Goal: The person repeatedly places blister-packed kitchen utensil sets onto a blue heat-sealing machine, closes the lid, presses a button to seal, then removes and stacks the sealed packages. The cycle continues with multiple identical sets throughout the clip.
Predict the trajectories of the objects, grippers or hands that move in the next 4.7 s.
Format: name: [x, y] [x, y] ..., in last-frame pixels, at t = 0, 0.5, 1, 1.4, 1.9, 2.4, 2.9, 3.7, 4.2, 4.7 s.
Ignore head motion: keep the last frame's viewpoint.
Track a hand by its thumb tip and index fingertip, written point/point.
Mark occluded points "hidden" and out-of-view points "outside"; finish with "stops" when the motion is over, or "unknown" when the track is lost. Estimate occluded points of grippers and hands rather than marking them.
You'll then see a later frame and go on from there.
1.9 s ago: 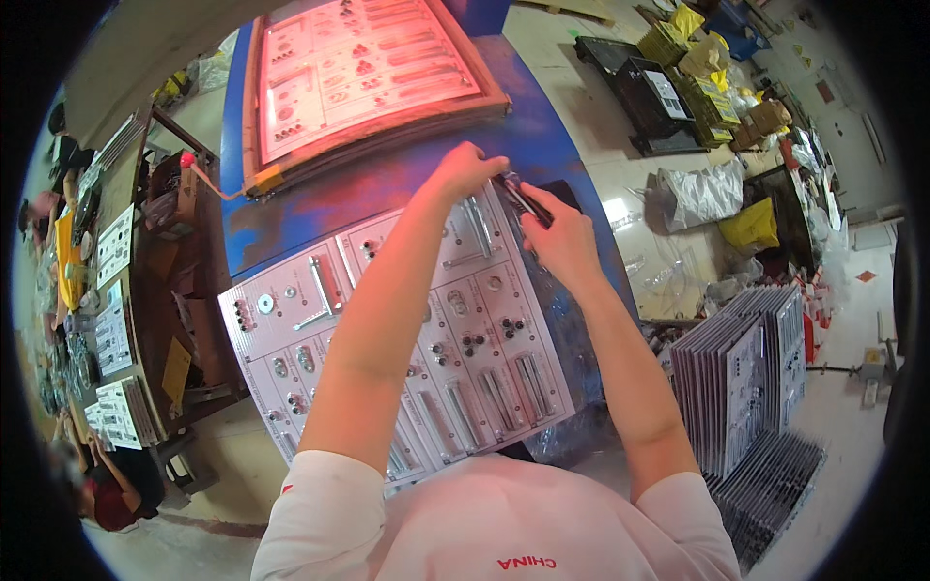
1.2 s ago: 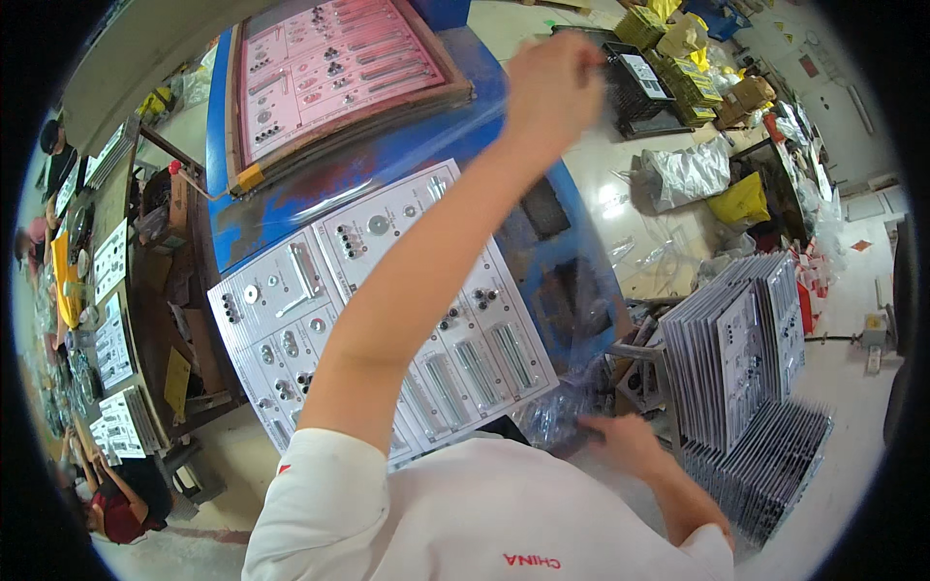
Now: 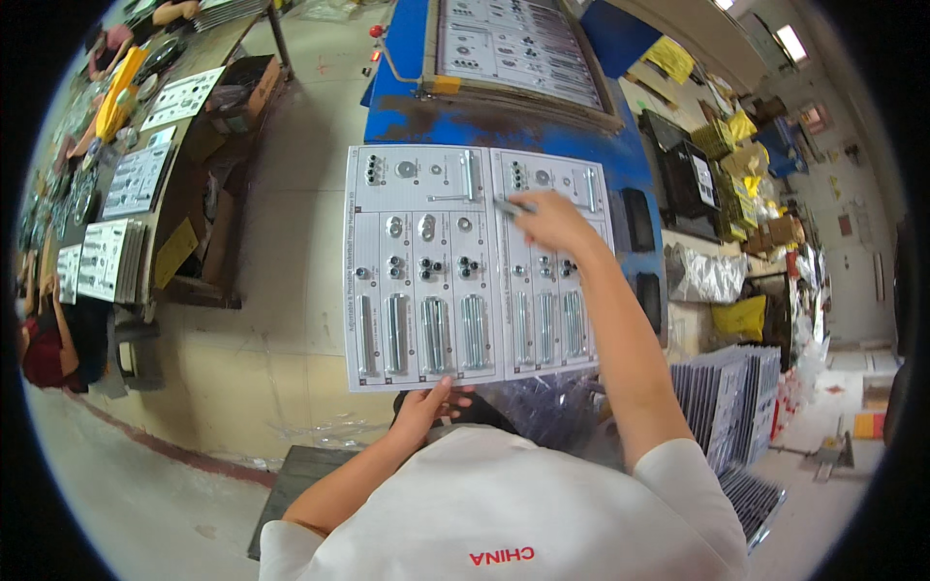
black utility knife: [514, 209] [535, 334] [506, 287] [565, 369] [682, 447] [712, 494] [718, 503] [448, 262] [502, 236] [550, 135]
white hardware card with bolts: [420, 266] [381, 271] [396, 222] [548, 264] [672, 347] [734, 424] [739, 420] hidden hidden [730, 390]
metal clamp frame with red-knob lever: [517, 51] [517, 51] [517, 51] [517, 51] [517, 51] [517, 51] [517, 51] [517, 51] [517, 51] [506, 23]
left hand: [445, 379]/[463, 387] [345, 384]/[358, 393] [282, 175]/[287, 172] [533, 146]/[527, 146] [656, 224]/[649, 221] [732, 355]/[728, 347] [718, 362]/[715, 357] [221, 315]/[236, 308] [296, 181]/[311, 187] outside
right hand: [520, 223]/[512, 209] [536, 367]/[544, 354] [490, 293]/[507, 274] [547, 365]/[540, 370] [673, 439]/[660, 443] [710, 488]/[702, 492] [722, 495]/[718, 497] [430, 267]/[430, 261] [490, 228]/[490, 227] [530, 124]/[531, 133]

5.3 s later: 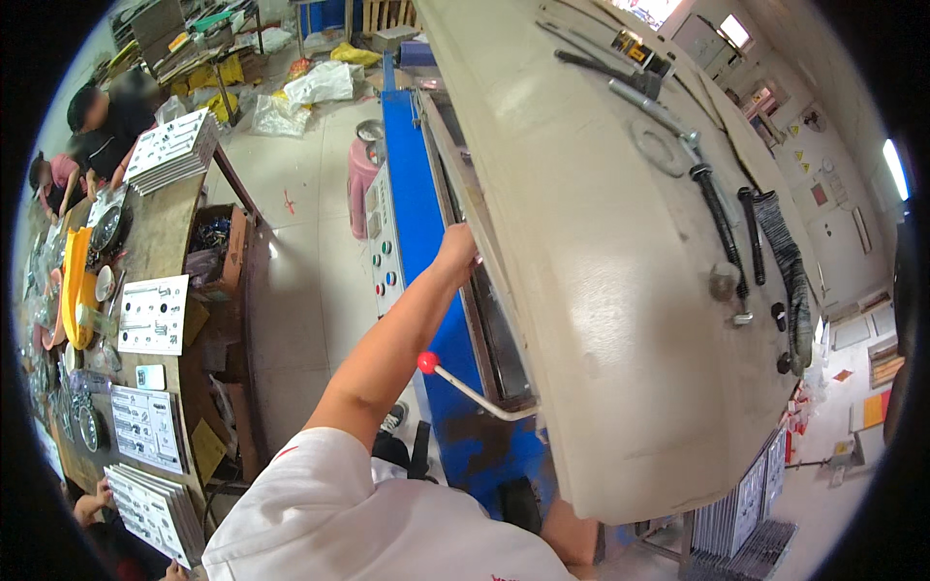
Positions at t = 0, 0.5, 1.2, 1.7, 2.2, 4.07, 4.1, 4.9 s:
black utility knife: [604, 439] [612, 472] [616, 575] [673, 380] [681, 389] [679, 365] [671, 369] [556, 480]
white hardware card with bolts: hidden hidden [601, 417] [578, 415] [583, 422] [576, 418] [577, 417] [579, 444]
left hand: [481, 216]/[493, 228] [474, 311]/[481, 318] [523, 512]/[504, 518] [496, 413]/[493, 419] [500, 430]/[494, 439] [445, 347]/[431, 339] [449, 345]/[434, 337] [407, 289]/[413, 285]
right hand: [607, 388]/[611, 391] [594, 457]/[601, 465] [604, 573]/[608, 577] [662, 383]/[664, 391] [667, 394]/[672, 408] [675, 374]/[677, 365] [669, 379]/[672, 370] [554, 488]/[566, 471]

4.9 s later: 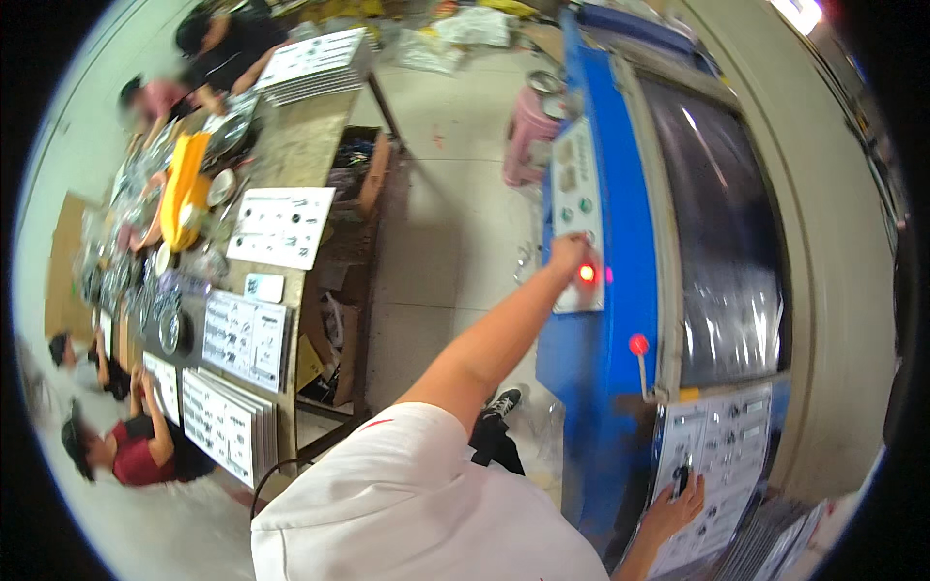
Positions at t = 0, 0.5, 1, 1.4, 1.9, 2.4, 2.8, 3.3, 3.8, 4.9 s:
white hardware card with bolts: [311, 57] [311, 57] [317, 70] [324, 78] [321, 77] [320, 70] [324, 68] [335, 75] [329, 72] [320, 69]
left hand: [582, 241]/[587, 239] [396, 167]/[399, 174] [252, 97]/[253, 100] [265, 80]/[265, 88] [263, 75]/[266, 79] [263, 80]/[265, 84] [274, 76]/[274, 79] [282, 79]/[283, 82] [279, 75]/[285, 78] [283, 80]/[293, 81]
right hand: [677, 485]/[694, 469] [554, 300]/[551, 296] [384, 72]/[386, 74] [369, 53]/[374, 58] [370, 59]/[371, 62] [370, 37]/[372, 41] [369, 32]/[373, 35] [397, 26]/[402, 28] [390, 25]/[396, 28] [392, 20]/[399, 19]

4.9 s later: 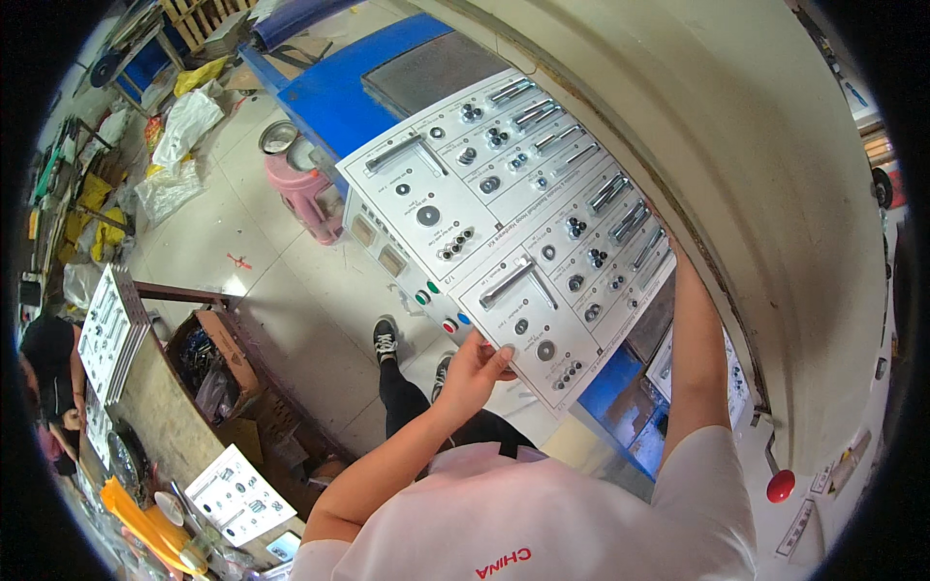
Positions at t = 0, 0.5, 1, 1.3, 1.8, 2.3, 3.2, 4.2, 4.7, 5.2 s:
white hardware card with bolts: [574, 283] [565, 288] [578, 282] [576, 278] [588, 273] [571, 294] [564, 307] [571, 307] [598, 283] [598, 283]
white hardware card with bolts: [468, 171] [466, 178] [474, 172] [478, 163] [478, 167] [465, 185] [448, 197] [448, 197] [469, 181] [502, 166]
left hand: [510, 348]/[507, 329] [372, 193]/[354, 176] [375, 180]/[365, 158] [373, 180]/[355, 153] [382, 193]/[365, 163] [396, 191]/[376, 161] [470, 292]/[483, 270] [348, 365]/[349, 352] [375, 356]/[375, 341] [392, 374]/[394, 352]
right hand: [672, 183]/[670, 178] [669, 264]/[669, 258] [637, 375]/[636, 366] [569, 403]/[585, 387] [576, 390]/[596, 375] [572, 382]/[595, 368] [571, 386]/[592, 373] [527, 356]/[538, 341] [486, 262]/[489, 243] [503, 376]/[509, 360]

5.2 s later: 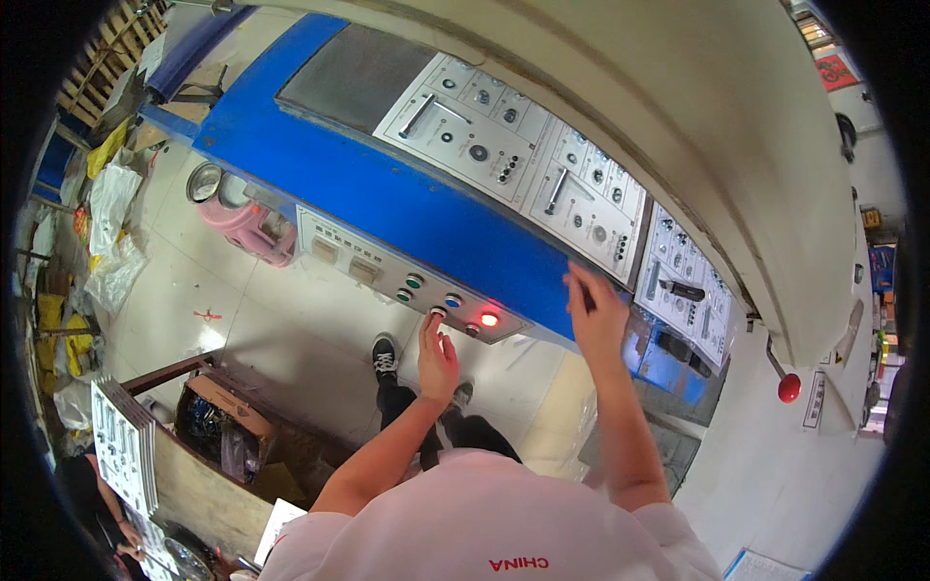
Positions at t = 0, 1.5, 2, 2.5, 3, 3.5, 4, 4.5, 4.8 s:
black utility knife: [683, 290] [685, 294] [701, 346] [697, 348] [769, 414] [704, 380] [731, 284] [728, 313] [684, 317]
white hardware card with bolts: [712, 312] [698, 293] [685, 258] [701, 268] [693, 259] stops
white hardware card with bolts: [673, 276] [674, 265] [672, 337] [674, 344] [675, 331] stops
left hand: [446, 337]/[441, 314] [612, 311]/[612, 316] [687, 392]/[686, 391] [672, 394]/[669, 388] [669, 396]/[669, 387] [676, 391]/[674, 381] [727, 393]/[725, 386] [672, 418]/[671, 416] [643, 379]/[627, 375]
right hand: [572, 281]/[572, 265] [718, 310]/[710, 297] [703, 227]/[695, 212] [695, 344]/[689, 343] [788, 411]/[792, 409] [700, 372]/[696, 370] [727, 272]/[725, 269] [718, 309]/[712, 305] [687, 318]/[684, 313]

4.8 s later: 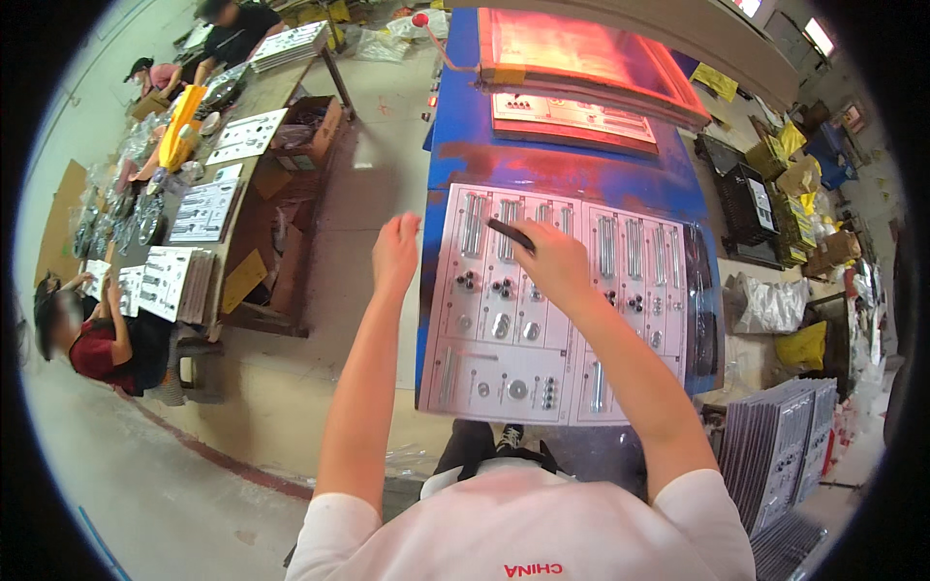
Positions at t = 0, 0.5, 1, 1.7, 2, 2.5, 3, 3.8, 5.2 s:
black utility knife: [511, 234] [475, 194] [641, 228] [693, 249] [694, 248] [694, 392] [665, 386] [602, 246] [652, 429]
white hardware card with bolts: [504, 302] [504, 302] [504, 302] [504, 302] [504, 302] [504, 302] [504, 302] [506, 309] [613, 321]
clear plastic film strip: hidden [462, 192] [528, 182] [647, 214] [681, 227] [713, 276] hidden hidden hidden
left hand: [411, 213]/[415, 222] [458, 180]/[453, 185] [449, 156]/[450, 161] [606, 229]/[605, 223] [677, 212]/[676, 199] [735, 215]/[733, 209] [676, 324]/[678, 307] [514, 416]/[524, 424] [620, 203]/[615, 200]
right hand: [516, 246]/[516, 231] [495, 209]/[500, 198] [651, 244]/[655, 231] [692, 257]/[696, 239] [693, 257]/[694, 242] [694, 402]/[696, 375] [666, 402]/[662, 375] [602, 268]/[600, 245] [635, 420]/[631, 428]

